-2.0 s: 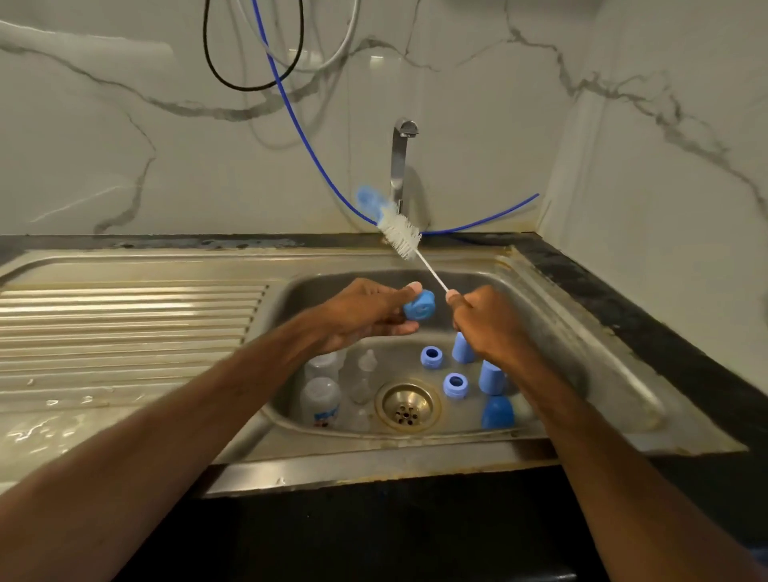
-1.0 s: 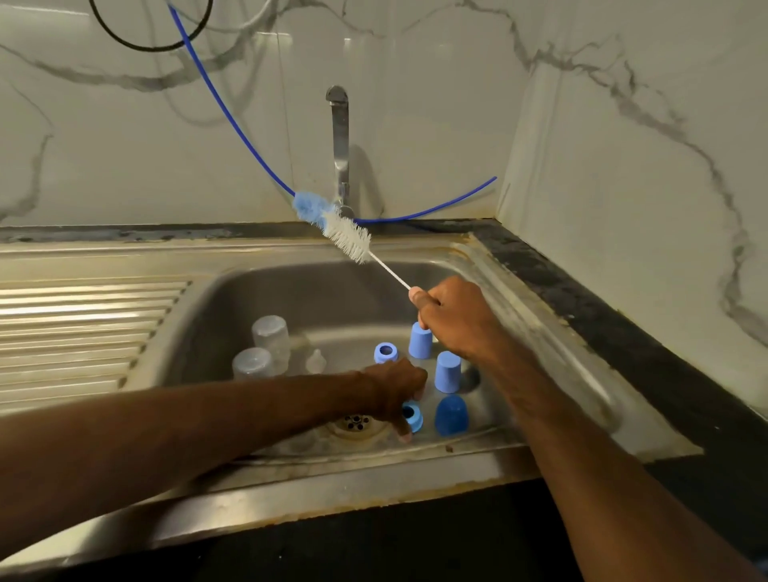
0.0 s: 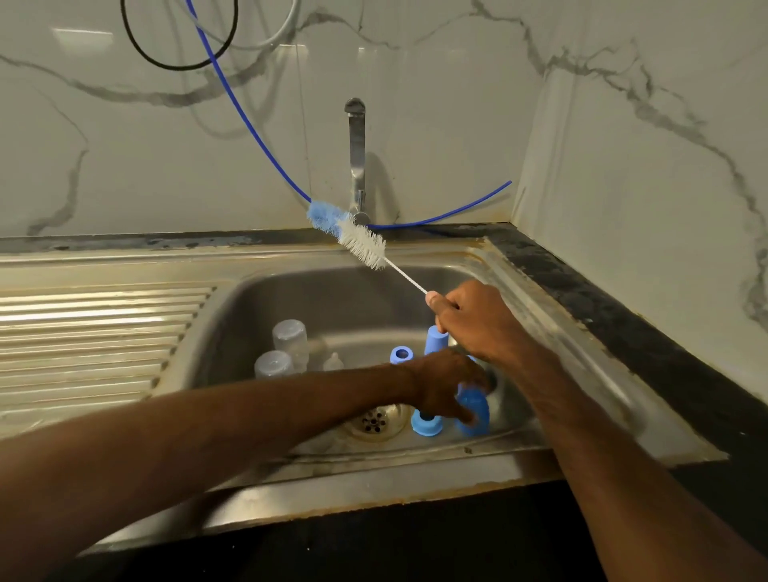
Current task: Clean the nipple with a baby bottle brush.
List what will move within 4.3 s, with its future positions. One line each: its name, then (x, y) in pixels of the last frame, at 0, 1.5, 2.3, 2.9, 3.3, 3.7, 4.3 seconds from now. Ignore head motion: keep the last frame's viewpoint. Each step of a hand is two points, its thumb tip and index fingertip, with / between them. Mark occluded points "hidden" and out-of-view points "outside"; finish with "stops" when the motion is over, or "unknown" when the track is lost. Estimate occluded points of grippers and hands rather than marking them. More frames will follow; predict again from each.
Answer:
blue and white bottle brush: (370, 248) (333, 283) (311, 269) (310, 266) (308, 280) (310, 265) (301, 266)
translucent dark blue bottle cap: (473, 410) (268, 243) (236, 243) stops
left hand: (471, 417)/(480, 387) (259, 234)/(278, 244) (227, 232)/(250, 245) (230, 229)/(254, 243) stops
right hand: (429, 290)/(443, 328) (419, 307)/(422, 328) (403, 324)/(413, 329) (417, 304)/(420, 327) (414, 310)/(421, 327) (415, 304)/(422, 323) (405, 310)/(406, 350)

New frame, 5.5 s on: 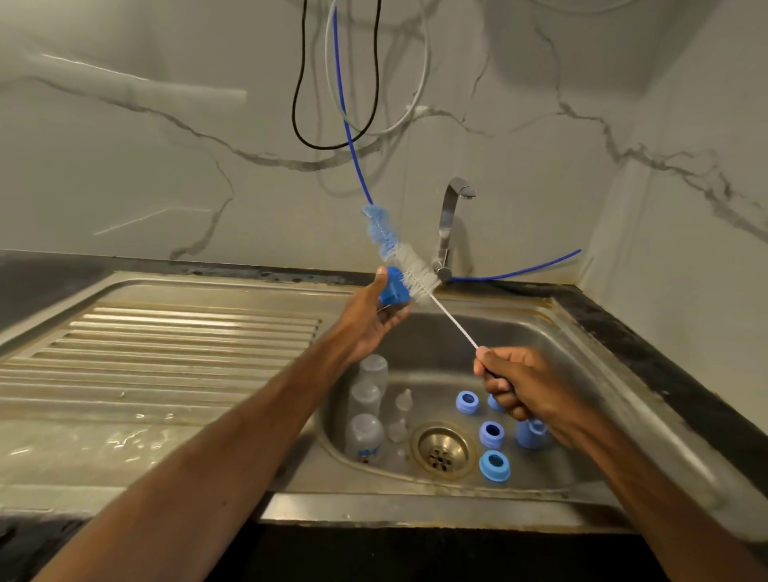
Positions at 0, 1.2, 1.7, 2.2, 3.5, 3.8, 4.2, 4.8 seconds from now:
blue and white bottle brush: (419, 277) (410, 291) (434, 267) (428, 281) (433, 272) (435, 266) (427, 288) (437, 277)
translucent dark blue bottle cap: (394, 287) (388, 303) (429, 306) (412, 307) (420, 297) (427, 299) (395, 289) (415, 290)
left hand: (386, 271)/(399, 281) (387, 282)/(400, 284) (427, 283)/(435, 292) (408, 282)/(419, 294) (412, 280)/(422, 286) (419, 288)/(428, 288) (399, 271)/(408, 278) (412, 271)/(424, 282)
right hand: (479, 346)/(476, 375) (465, 356)/(476, 385) (474, 348)/(483, 373) (477, 350)/(486, 376) (479, 348)/(492, 376) (479, 343)/(492, 371) (481, 355)/(495, 382) (480, 352)/(496, 378)

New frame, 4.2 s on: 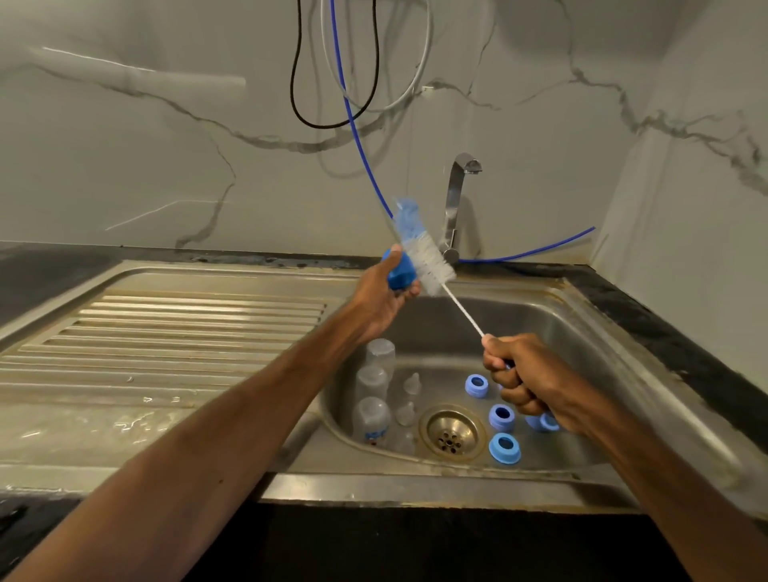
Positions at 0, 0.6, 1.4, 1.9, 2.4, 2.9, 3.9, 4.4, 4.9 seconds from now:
blue and white bottle brush: (432, 268) (442, 255) (429, 269) (438, 258) (441, 267) (440, 262) (440, 259) (440, 265) (454, 253)
translucent dark blue bottle cap: (400, 270) (420, 270) (407, 280) (417, 283) (409, 263) (422, 289) (427, 293) (413, 287) (426, 279)
left hand: (403, 251)/(413, 259) (417, 251)/(430, 262) (409, 262)/(417, 273) (407, 264)/(427, 275) (410, 252)/(417, 260) (433, 291)/(431, 278) (431, 284)/(436, 279) (423, 274)/(427, 272) (431, 268)/(437, 268)
right hand: (489, 335)/(504, 362) (488, 332)/(504, 358) (485, 338)/(500, 364) (488, 330)/(499, 358) (488, 338)/(504, 364) (489, 330)/(501, 357) (493, 327)/(510, 352) (498, 330)/(516, 358) (501, 329)/(520, 354)

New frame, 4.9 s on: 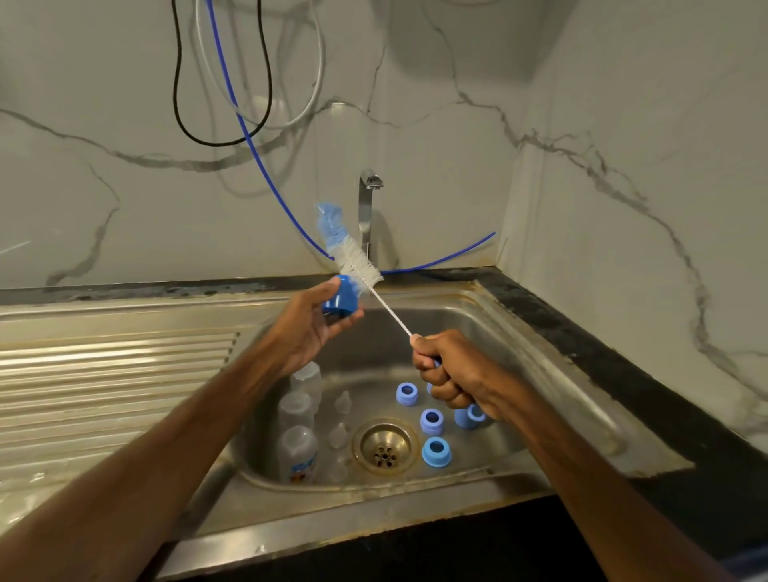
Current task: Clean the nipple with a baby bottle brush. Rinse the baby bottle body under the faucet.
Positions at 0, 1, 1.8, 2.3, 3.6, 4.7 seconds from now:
blue and white bottle brush: (360, 269) (418, 286) (411, 293) (377, 285) (316, 232) (316, 232)
translucent dark blue bottle cap: (341, 296) (471, 420) (473, 441) stops
small clear baby bottle: (306, 380) (306, 380) (306, 380) (306, 380) (306, 380) (384, 291)
chrome faucet handle: (367, 267) (367, 267) (367, 267) (367, 267) (367, 267) (369, 250)
left hand: (343, 285)/(351, 284) (471, 427)/(469, 396) (474, 451)/(471, 416) (348, 369)/(346, 365) (298, 309)/(300, 304) (369, 267)/(382, 245)
right hand: (415, 339)/(433, 361) (457, 327)/(468, 358) (451, 331)/(463, 359) (446, 338)/(432, 342) (315, 344)/(310, 321) (371, 315)/(382, 287)

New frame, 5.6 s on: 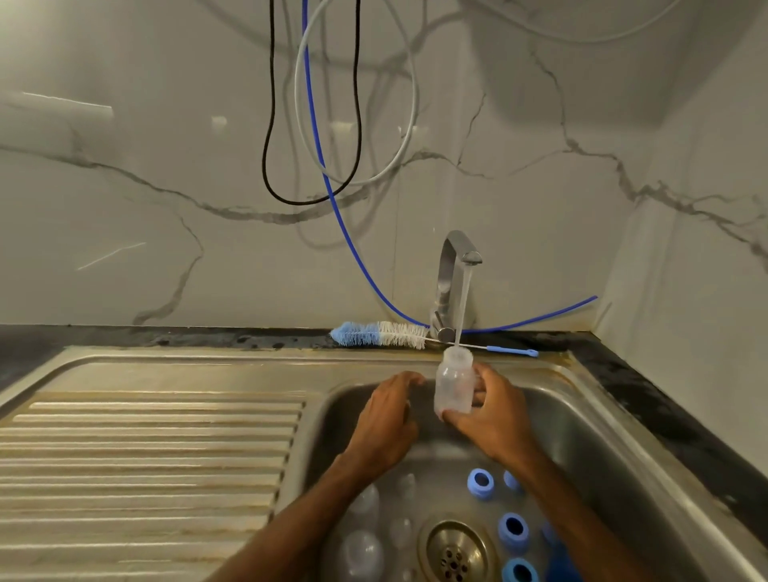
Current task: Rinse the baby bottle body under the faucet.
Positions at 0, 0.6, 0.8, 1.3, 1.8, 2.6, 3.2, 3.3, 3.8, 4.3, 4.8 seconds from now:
small clear baby bottle: (455, 383) (455, 390) (444, 403) (455, 411) (449, 421) (450, 404) (440, 428) (451, 417) (445, 423) (447, 406) (446, 412)
left hand: (408, 415)/(423, 381) (412, 401)/(425, 388) (423, 387)/(432, 383) (414, 391)/(424, 421) (412, 405)/(420, 416) (417, 405)/(423, 401) (426, 384)/(446, 402) (426, 385)/(448, 404) (427, 390)/(441, 409) (422, 403)/(432, 405) (425, 403)/(432, 406)
right hand: (438, 418)/(457, 374) (440, 419)/(456, 379) (429, 431)/(447, 388) (453, 390)/(431, 423) (432, 433)/(443, 392) (434, 416)/(447, 379) (435, 400)/(435, 414) (446, 391)/(435, 420) (441, 411)/(450, 406) (435, 418)/(448, 381) (432, 421)/(442, 380)

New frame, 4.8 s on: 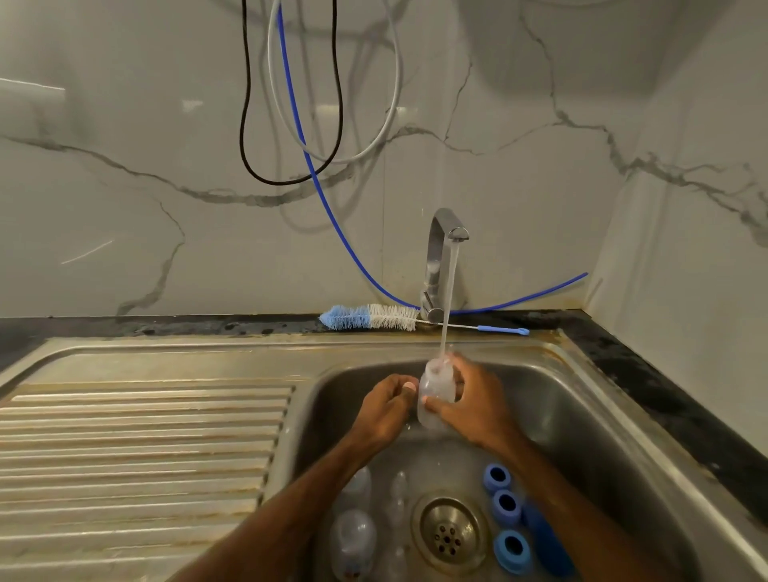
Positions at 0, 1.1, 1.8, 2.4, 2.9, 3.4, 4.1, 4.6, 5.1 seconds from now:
small clear baby bottle: (437, 392) (442, 392) (444, 397) (447, 390) (448, 381) (432, 376) (451, 366) (458, 373) (446, 398)
left hand: (415, 384)/(423, 387) (437, 388)/(428, 375) (454, 387)/(452, 367) (433, 363)/(447, 375) (434, 361)/(438, 355) (425, 357)/(431, 360) (459, 379)/(454, 343) (463, 387)/(449, 354) (435, 365)/(444, 351)
right hand: (422, 401)/(433, 360) (445, 380)/(442, 383) (433, 414)/(434, 405) (449, 375)/(428, 395) (446, 362)/(434, 382) (435, 364)/(428, 385) (467, 355)/(427, 385) (459, 352)/(450, 362) (440, 402)/(441, 386)

